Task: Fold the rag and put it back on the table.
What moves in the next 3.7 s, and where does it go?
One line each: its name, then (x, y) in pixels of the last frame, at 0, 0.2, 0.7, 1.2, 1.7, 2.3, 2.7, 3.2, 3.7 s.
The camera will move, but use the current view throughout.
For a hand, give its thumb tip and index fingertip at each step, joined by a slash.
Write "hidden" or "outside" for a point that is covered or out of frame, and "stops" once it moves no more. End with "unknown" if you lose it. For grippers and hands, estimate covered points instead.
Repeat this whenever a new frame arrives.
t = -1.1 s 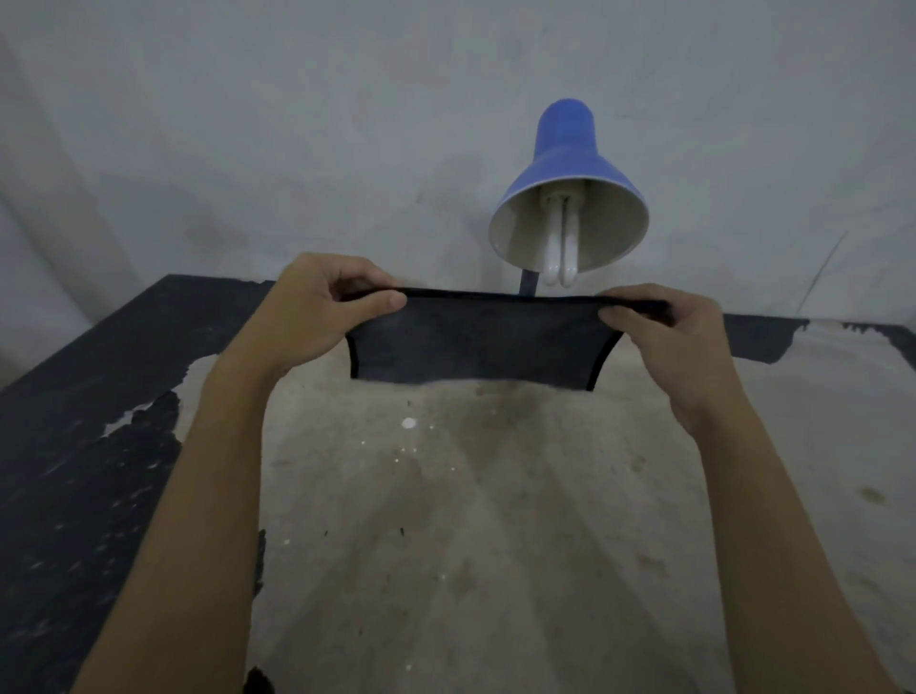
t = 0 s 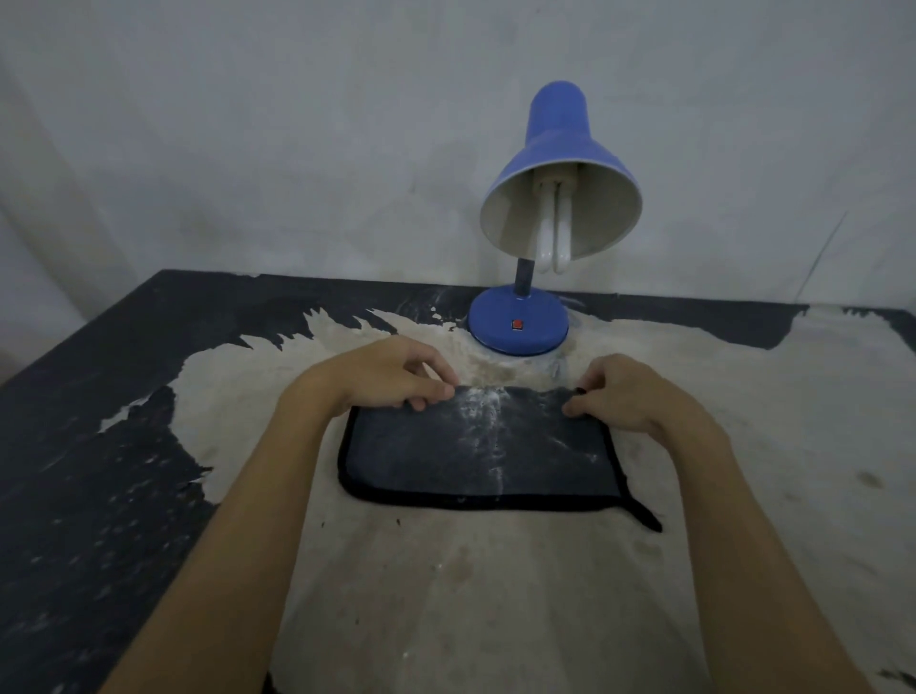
dark gray rag with black trim: (484, 446) (483, 447) (432, 439) (402, 436) (400, 442) (407, 438) (408, 440) (461, 422) (578, 389)
left hand: (451, 391)/(456, 387) (474, 383)/(478, 384) (490, 390)/(496, 375) (374, 398)/(381, 384) (361, 398)/(366, 371) (370, 381)/(378, 372) (376, 392)/(374, 378) (474, 370)/(485, 345) (585, 299)/(580, 313)
right hand: (563, 409)/(581, 405) (545, 379)/(563, 376) (475, 331)/(466, 343) (458, 354)/(455, 363) (448, 382)/(467, 365) (472, 382)/(469, 385) (446, 391)/(472, 391) (476, 353)/(474, 340) (602, 320)/(591, 351)

